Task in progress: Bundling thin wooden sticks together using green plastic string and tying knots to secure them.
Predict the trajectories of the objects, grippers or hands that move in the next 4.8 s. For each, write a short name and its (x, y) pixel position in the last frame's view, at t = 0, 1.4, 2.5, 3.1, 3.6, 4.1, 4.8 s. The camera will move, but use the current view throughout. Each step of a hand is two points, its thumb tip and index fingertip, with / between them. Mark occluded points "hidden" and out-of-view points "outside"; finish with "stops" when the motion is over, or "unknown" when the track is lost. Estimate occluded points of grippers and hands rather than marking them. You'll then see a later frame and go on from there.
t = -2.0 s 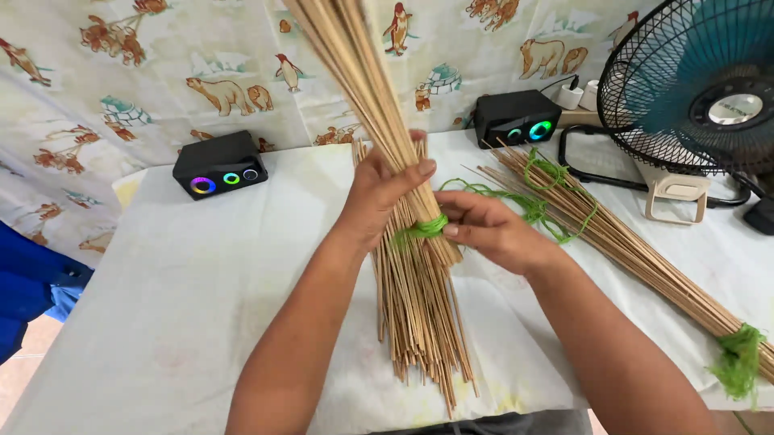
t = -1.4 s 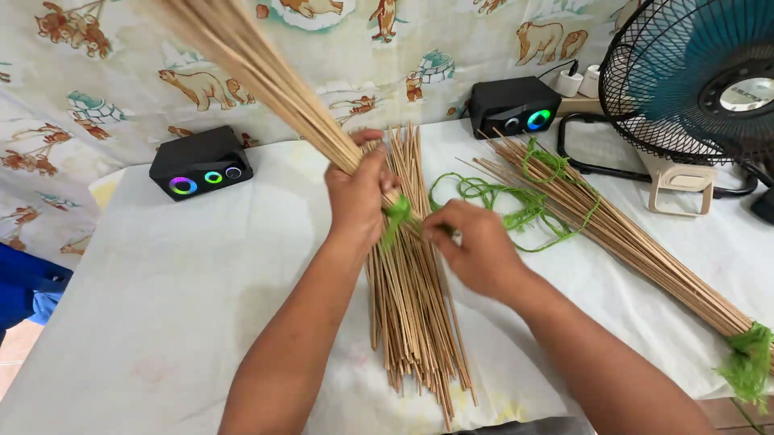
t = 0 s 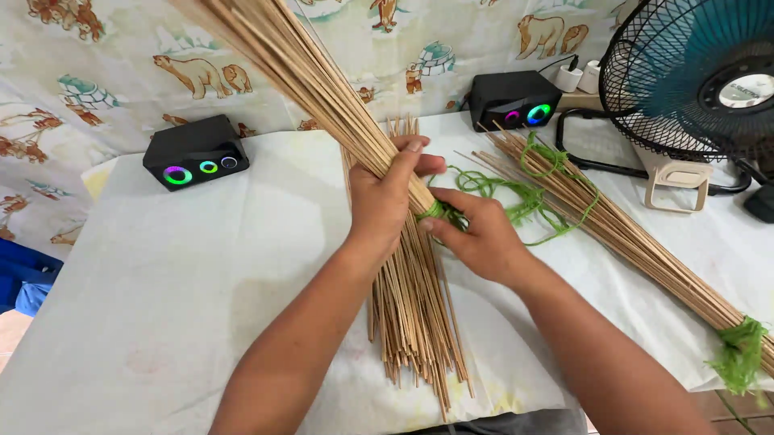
bundle of thin wooden sticks: (339, 111) (279, 115) (413, 161) (376, 245) (398, 244) hidden hidden
green plastic string: (435, 211) (465, 221) (509, 201) stops
left hand: (419, 146)/(424, 138) (344, 115)/(348, 113) (460, 179)/(442, 175) (398, 239)/(356, 205) (399, 204)/(369, 176) (318, 174)/(292, 164) (324, 154)/(303, 144)
right hand: (429, 225)/(430, 195) (454, 196)/(464, 167) (450, 324)/(476, 216) (469, 309)/(477, 237) (402, 287)/(407, 238) (462, 243)/(456, 209) (425, 257)/(423, 220)

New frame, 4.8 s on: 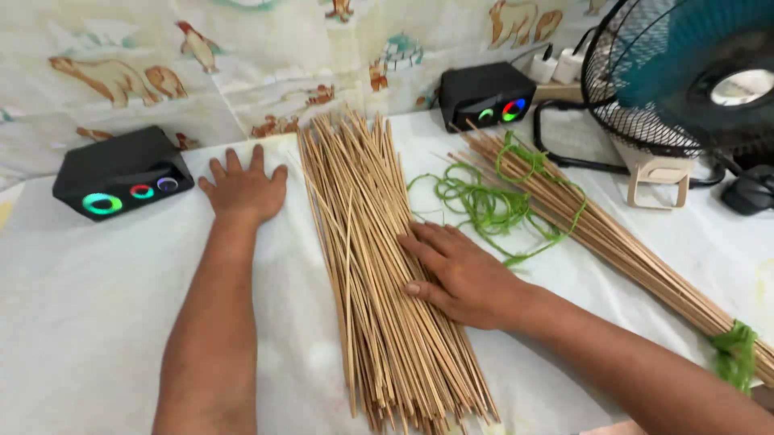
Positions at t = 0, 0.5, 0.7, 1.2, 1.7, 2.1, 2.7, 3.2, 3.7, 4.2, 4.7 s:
bundle of thin wooden sticks: (619, 245) (619, 245) (619, 245) (619, 245) (616, 246) (632, 234) (732, 175) (635, 128) (544, 116) (497, 111) (548, 133)
green plastic string: (734, 350) (734, 350) (734, 350) (734, 350) (728, 367) (732, 365) outside (714, 337) (467, 270) (471, 256) (503, 274)
left hand: (281, 164)/(256, 151) (288, 164)/(262, 158) (297, 176)/(268, 166) (305, 182)/(280, 172) (307, 186)/(281, 173) (305, 188)/(281, 176) (304, 190)/(279, 179) (308, 187)/(282, 182) (298, 184)/(280, 181) (295, 181)/(280, 182) (488, 219)/(466, 215)
right hand: (404, 283)/(399, 239) (435, 269)/(409, 239) (443, 267)/(422, 240) (444, 265)/(425, 241) (631, 270)/(638, 246) (630, 275)/(640, 211) outside (634, 231)/(660, 168) (460, 195)/(470, 159) (454, 176)/(476, 166) (521, 183)/(488, 127)

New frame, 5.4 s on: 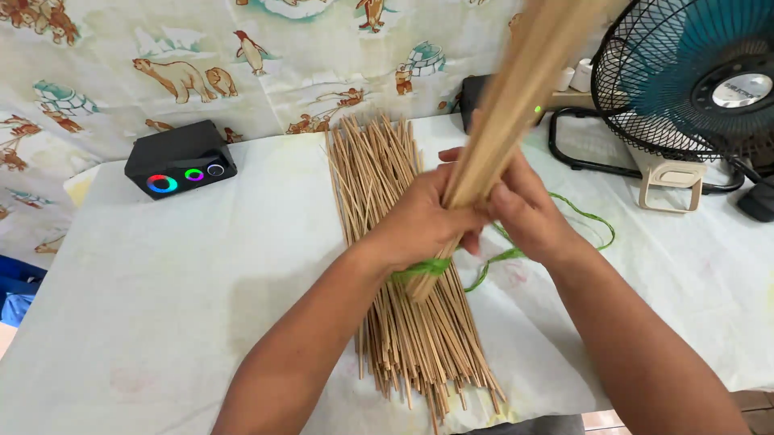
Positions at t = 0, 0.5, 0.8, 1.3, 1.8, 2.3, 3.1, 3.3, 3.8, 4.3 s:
bundle of thin wooden sticks: (498, 133) (355, 112) (343, 118) (337, 116) (289, 118) (342, 125) (313, 121) (270, 112) (329, 123) (289, 121)
green plastic string: (426, 268) (423, 212) (426, 215) (420, 222) (400, 204) (423, 221) (404, 205) (393, 183) (448, 219) (464, 226)
left hand: (499, 215)/(490, 197) (424, 130)/(411, 102) (405, 124)/(400, 104) (410, 137)/(409, 120) (365, 127)/(339, 124) (401, 124)/(397, 126) (373, 122)/(368, 103) (345, 111)/(343, 103) (405, 138)/(405, 125) (358, 115)/(350, 102)
right hand: (499, 191)/(457, 141) (445, 217)/(444, 184) (453, 205)/(446, 202) (455, 207)/(453, 208) (416, 260)/(416, 266) (441, 214)/(429, 215) (438, 296)/(454, 289) (442, 265)/(447, 281) (429, 236)/(435, 190) (448, 235)/(434, 199)

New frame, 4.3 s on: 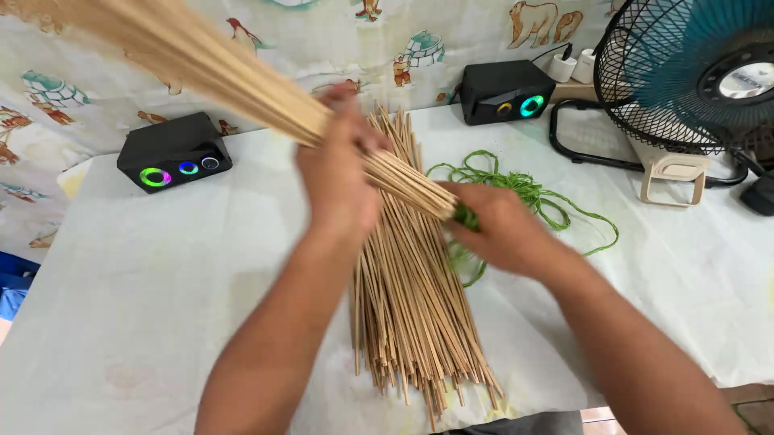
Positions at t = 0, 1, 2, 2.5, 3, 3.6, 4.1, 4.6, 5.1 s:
bundle of thin wooden sticks: (284, 109) (370, 128) (330, 254) (345, 260) hidden hidden hidden hidden hidden
green plastic string: (464, 219) (569, 161) stops
long tangled green plastic string: (518, 191) (518, 191) (518, 191) (518, 191) (518, 191) (547, 187) (561, 192) stops
single thin wooden stick: hidden hidden hidden hidden hidden (480, 214) (499, 240) (462, 254) (452, 249)
left hand: (356, 103)/(347, 89) (420, 143)/(405, 129) (357, 258)/(332, 247) (368, 240)/(322, 213) (343, 233)/(316, 219) (353, 226)/(330, 213) (351, 223)/(332, 214) (340, 225)/(335, 213) (326, 219)/(299, 192)
right hand: (448, 228)/(434, 191) (438, 232)/(432, 167) (413, 235)/(406, 207) (411, 237)/(405, 207) (436, 219)/(427, 197) (467, 235)/(461, 206) (487, 213)/(474, 184) (460, 214)/(446, 196) (453, 227)/(448, 208)

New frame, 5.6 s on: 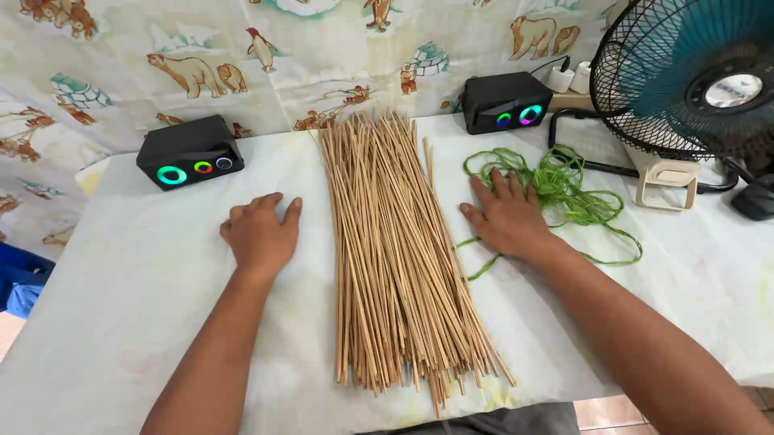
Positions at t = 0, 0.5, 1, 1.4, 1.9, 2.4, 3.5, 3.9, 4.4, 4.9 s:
long tangled green plastic string: (556, 190) (556, 190) (536, 187) (550, 194) stops
left hand: (295, 202)/(279, 199) (302, 205)/(280, 193) (301, 206)/(284, 190) (317, 205)/(286, 190) (314, 205)/(287, 189) (326, 199)/(305, 188) (389, 217)/(340, 182) (394, 224)/(340, 180) (377, 212)/(330, 166) (370, 213)/(336, 162)
right hand: (464, 206)/(474, 181) (469, 249)/(470, 215) (540, 203)/(530, 209) (449, 211)/(447, 190) (453, 221)/(440, 202) (445, 228)/(440, 216) (413, 255)/(406, 226) stops

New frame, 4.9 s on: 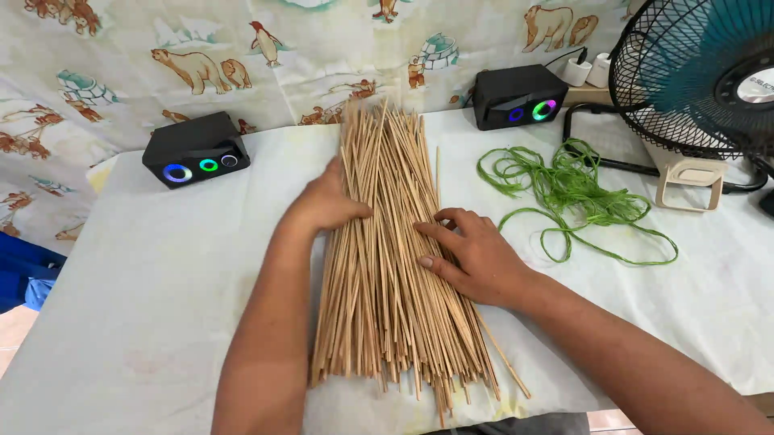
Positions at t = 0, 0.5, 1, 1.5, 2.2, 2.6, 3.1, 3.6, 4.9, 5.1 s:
bundle of thin wooden sticks: (353, 236) (353, 230) (349, 228) (352, 220) (343, 209) (342, 202) (298, 158) (331, 138) (364, 134) (354, 137)
left hand: (378, 211)/(343, 159) (367, 197)/(338, 158) (375, 200)/(338, 158) (378, 190)/(344, 153) (362, 182)/(326, 138) (362, 168)/(356, 157) (311, 94)/(296, 90) (360, 98)/(334, 79) (381, 106)/(393, 99) (395, 117)/(398, 106)
right hand: (425, 258)/(417, 227) (424, 258)/(418, 226) (424, 257)/(416, 225) (424, 259)/(418, 226) (424, 256)/(417, 223) (425, 256)/(419, 224) (431, 240)/(419, 205) (333, 296)/(343, 287) (382, 242)/(382, 239) (386, 236)/(388, 215)

